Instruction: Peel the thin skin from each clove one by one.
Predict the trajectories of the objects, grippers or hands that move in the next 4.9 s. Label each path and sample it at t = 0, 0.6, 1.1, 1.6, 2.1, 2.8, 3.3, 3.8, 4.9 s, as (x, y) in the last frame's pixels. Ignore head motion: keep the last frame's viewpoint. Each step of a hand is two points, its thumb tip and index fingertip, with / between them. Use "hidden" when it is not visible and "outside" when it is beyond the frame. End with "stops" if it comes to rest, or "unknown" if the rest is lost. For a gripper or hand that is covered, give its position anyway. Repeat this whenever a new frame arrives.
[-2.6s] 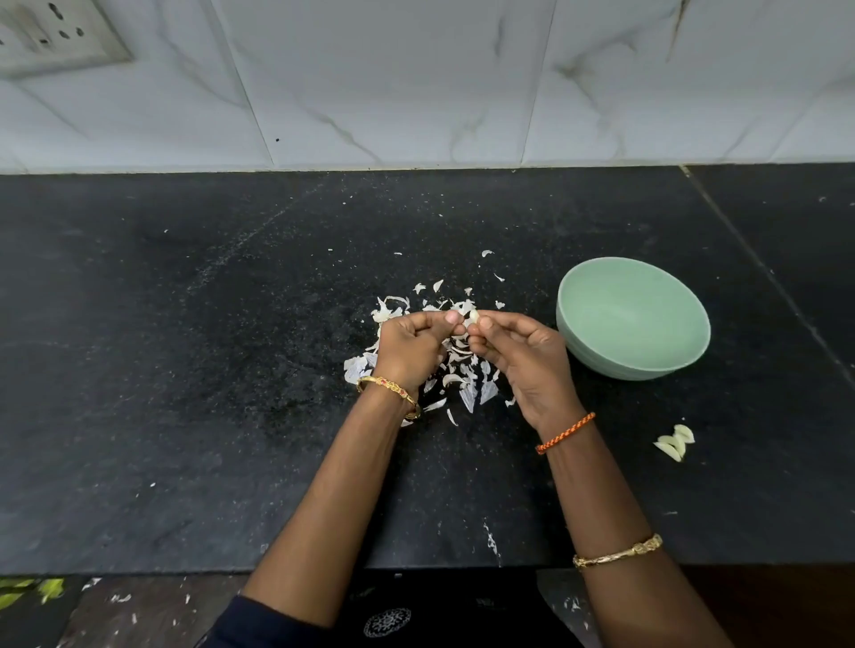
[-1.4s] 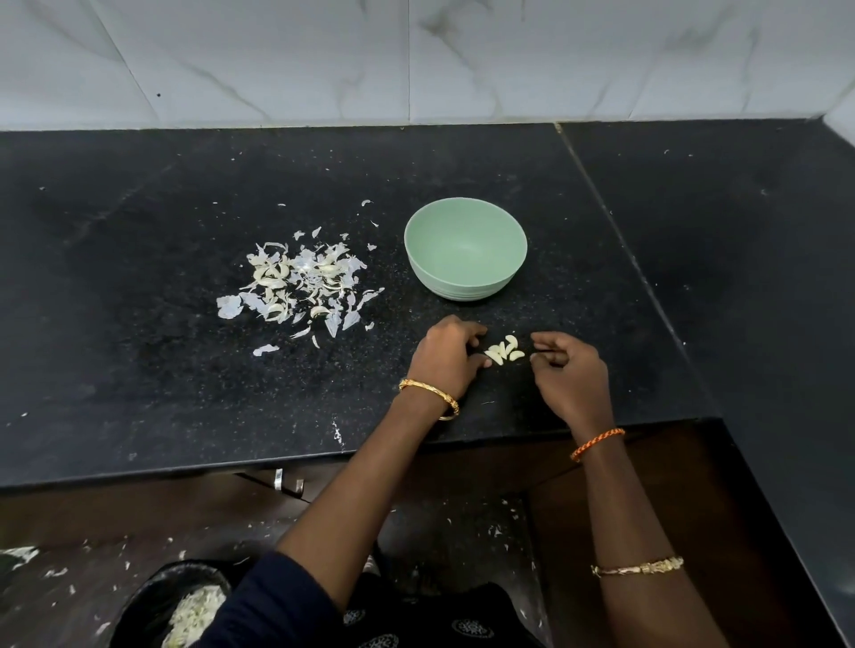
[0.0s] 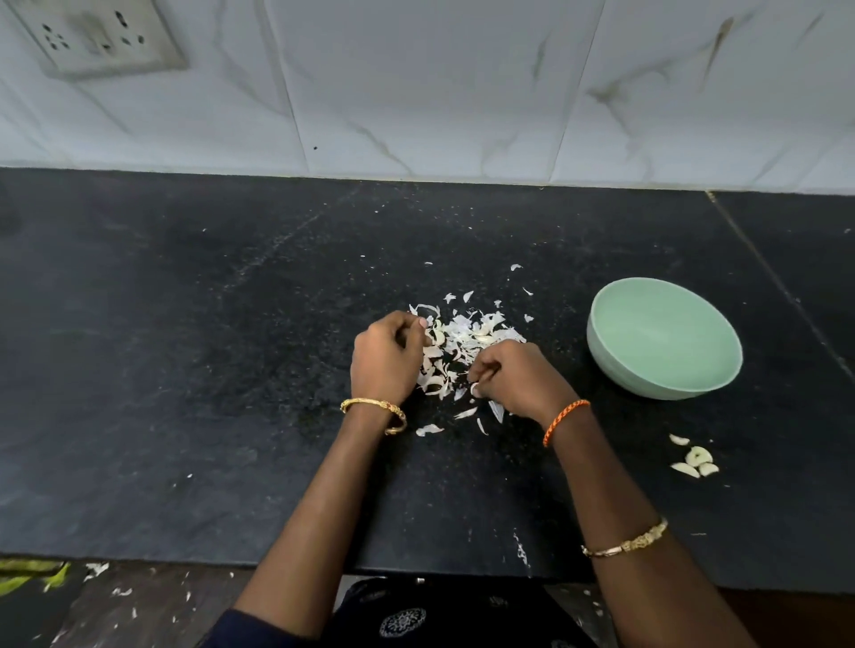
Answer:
slender garlic clove: (474, 389) (472, 316) (475, 311) (482, 324) (469, 336) (473, 336) (494, 315) (516, 303) (490, 336)
left hand: (420, 318)/(427, 335) (470, 315)/(474, 314) (474, 310)/(477, 312) (480, 321)/(482, 332) (468, 333)/(474, 340) (466, 331)/(462, 344) (464, 305)/(448, 325) (484, 312)/(481, 321) (489, 335)/(480, 335)
right hand: (483, 387)/(472, 381) (469, 321)/(476, 314) (479, 315)/(478, 310) (486, 328)/(486, 321) (477, 337)/(474, 327) (478, 342)/(479, 334) (499, 316)/(497, 308) (513, 306)/(509, 293) (491, 341)/(488, 330)

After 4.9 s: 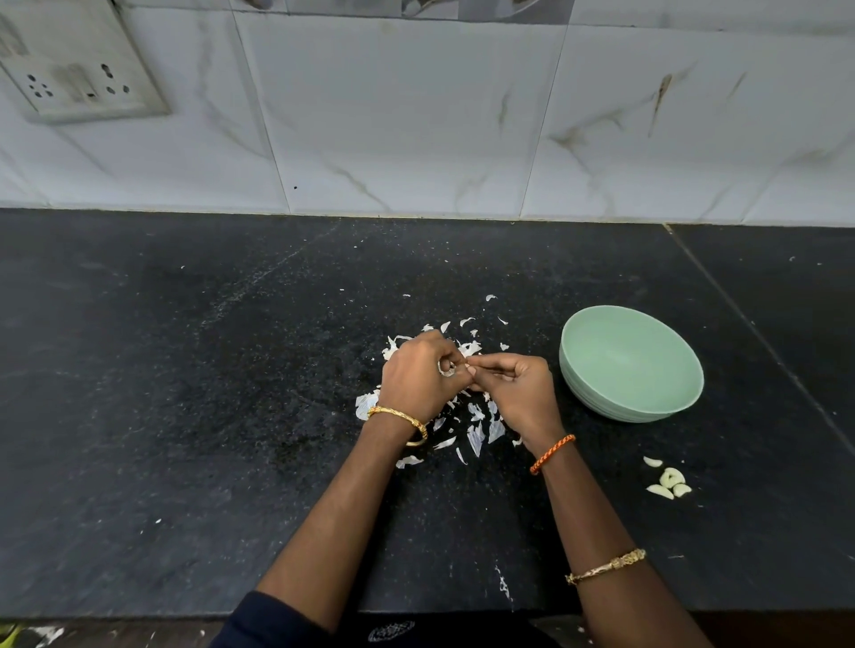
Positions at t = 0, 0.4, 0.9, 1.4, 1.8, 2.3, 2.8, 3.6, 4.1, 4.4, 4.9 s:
slender garlic clove: (466, 365) (465, 361) (469, 349) (492, 336) (488, 339) (474, 341) (468, 365) (466, 354) (464, 367) stops
left hand: (465, 364)/(457, 364) (461, 365)/(457, 369) (457, 347)/(450, 358) (410, 335)/(404, 350) (437, 328)/(439, 333) (469, 337)/(476, 335) (464, 368)/(465, 364) (462, 365)/(459, 365) (456, 345)/(448, 346) (441, 347)/(439, 354) (440, 355)/(443, 361)
right hand: (468, 370)/(465, 360) (466, 372)/(464, 359) (466, 356)/(470, 342) (490, 343)/(485, 328) (487, 344)/(480, 330) (476, 351)/(473, 341) (469, 369)/(467, 359) (466, 360)/(466, 350) (466, 370)/(486, 333) (473, 367)/(469, 356) (475, 375)/(467, 359)

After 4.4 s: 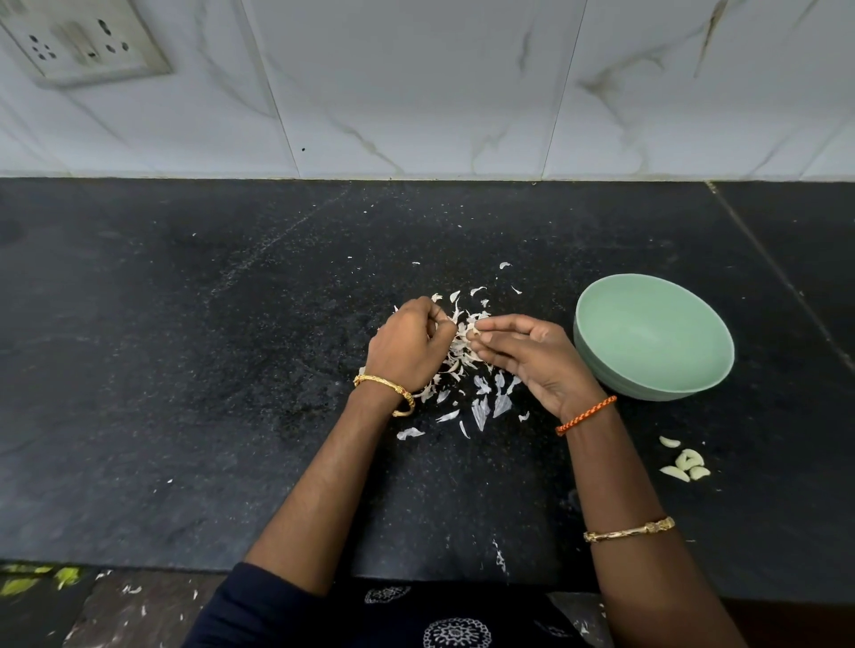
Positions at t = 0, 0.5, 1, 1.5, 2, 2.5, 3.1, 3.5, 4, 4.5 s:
slender garlic clove: (472, 333) (474, 338) (482, 342) (563, 407) (671, 483) stops
curved garlic clove: hidden hidden hidden hidden hidden hidden hidden (419, 325) (435, 328) (448, 316)
left hand: (446, 318)/(444, 325) (445, 327)/(449, 332) (472, 337)/(476, 335) (558, 392)/(555, 396) (652, 469)/(657, 457) (596, 401)/(585, 425) (384, 336)/(394, 332) (400, 325)/(411, 321) (430, 321)/(429, 319) (443, 318)/(442, 313)
right hand: (479, 339)/(475, 327) (481, 348)/(473, 331) (487, 346)/(479, 343) (566, 412)/(561, 410) (691, 486)/(685, 484) (657, 404)/(656, 419) (456, 345)/(447, 346) (425, 330)/(425, 336) (428, 328)/(438, 332) (450, 325)/(452, 314)

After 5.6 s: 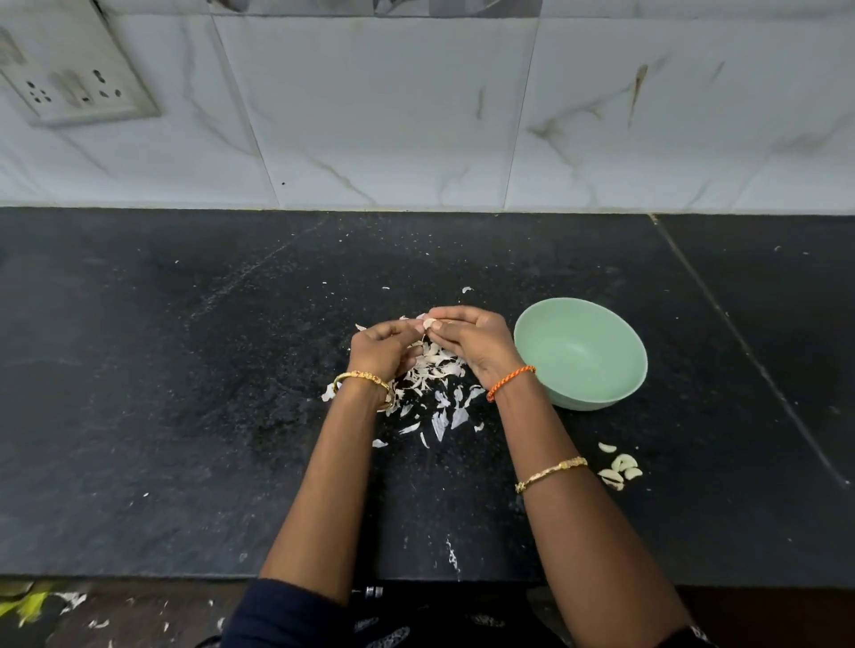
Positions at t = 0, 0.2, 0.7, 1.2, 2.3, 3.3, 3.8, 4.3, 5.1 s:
curved garlic clove: (427, 323) (417, 323) (411, 333) (406, 328) (413, 322) (422, 327) (420, 319) (433, 311) (429, 319)
left hand: (423, 329)/(423, 327) (414, 329)/(415, 331) (406, 333)/(407, 334) (401, 325)/(402, 335) (404, 323)/(406, 325) (418, 327)/(419, 328) (414, 319)/(395, 330) (402, 310)/(399, 331) (422, 318)/(425, 316)
right hand: (432, 330)/(429, 317) (419, 328)/(419, 319) (406, 346)/(407, 335) (404, 339)/(405, 327) (417, 329)/(414, 313) (429, 330)/(419, 319) (426, 326)/(418, 312) (432, 316)/(426, 300) (427, 327)/(428, 310)

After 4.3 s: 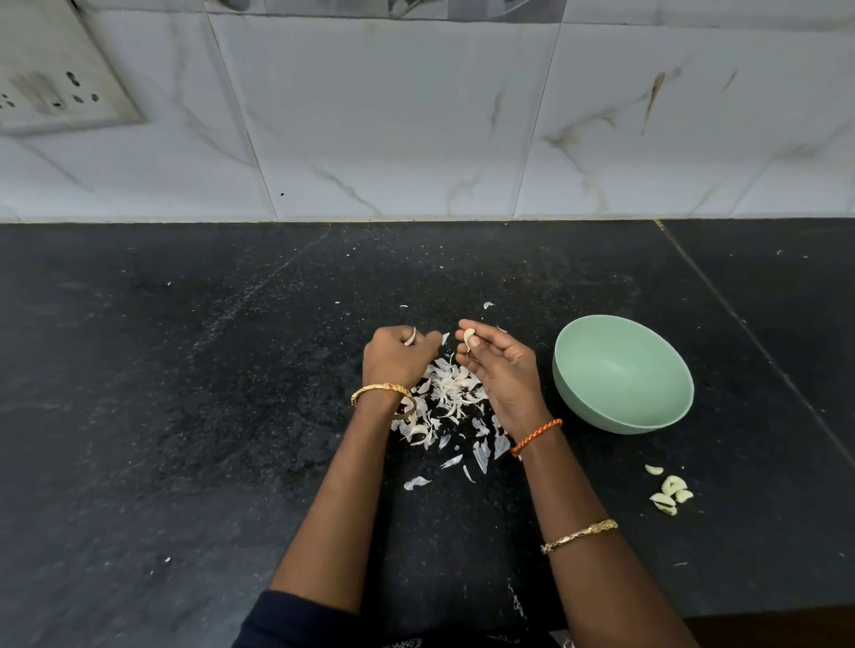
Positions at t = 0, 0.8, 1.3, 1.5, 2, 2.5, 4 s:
curved garlic clove: (469, 335) (465, 344) (464, 347) (462, 350) (462, 344) (490, 327) (473, 341)
left hand: (435, 334)/(432, 358) (458, 343)/(460, 340) (463, 350)/(456, 349) (459, 352)/(452, 351) (455, 336)/(439, 349) (431, 338)/(428, 354) (466, 340)/(469, 332)
right hand: (467, 341)/(461, 323) (463, 352)/(463, 334) (462, 357)/(464, 338) (458, 358)/(459, 341) (455, 351)/(460, 336) (487, 331)/(484, 320) (478, 349)/(476, 336)

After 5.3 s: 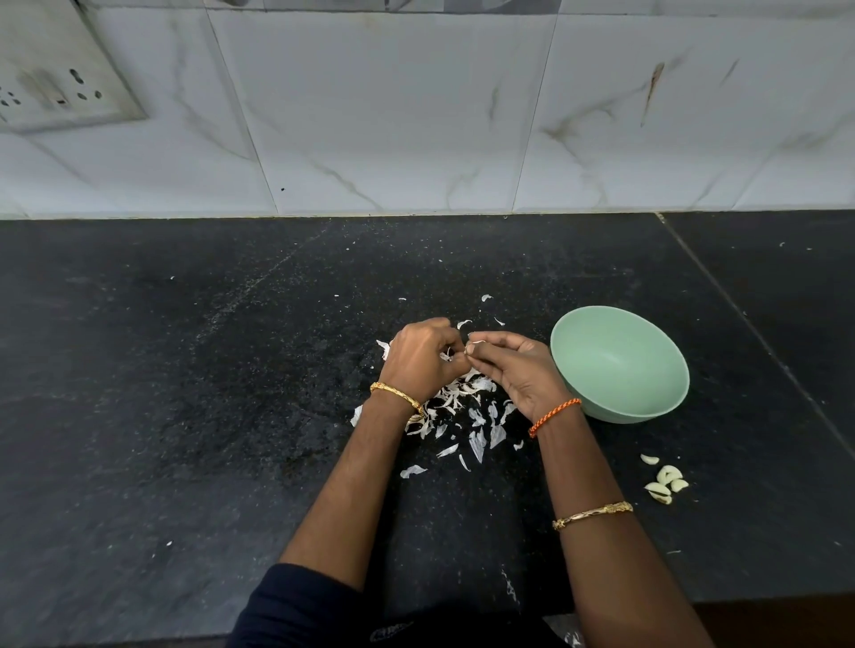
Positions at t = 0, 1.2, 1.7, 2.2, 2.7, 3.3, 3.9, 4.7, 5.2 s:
curved garlic clove: (472, 345) (467, 355) (467, 343) (471, 341) (468, 335) (459, 362) (462, 353) (462, 333) (459, 315)
left hand: (462, 356)/(455, 359) (422, 321)/(416, 327) (456, 351)/(455, 346) (464, 349)/(465, 347) (465, 349)/(459, 350) (433, 335)/(429, 335) (437, 338)/(427, 343) (462, 337)/(462, 332) (453, 326)/(459, 319)
right hand: (467, 351)/(469, 339) (467, 359)/(462, 335) (472, 348)/(466, 336) (473, 347)/(470, 335) (467, 346)/(462, 335) (460, 367)/(451, 358) (468, 351)/(462, 346) (467, 329)/(471, 331) (462, 315)/(463, 313)

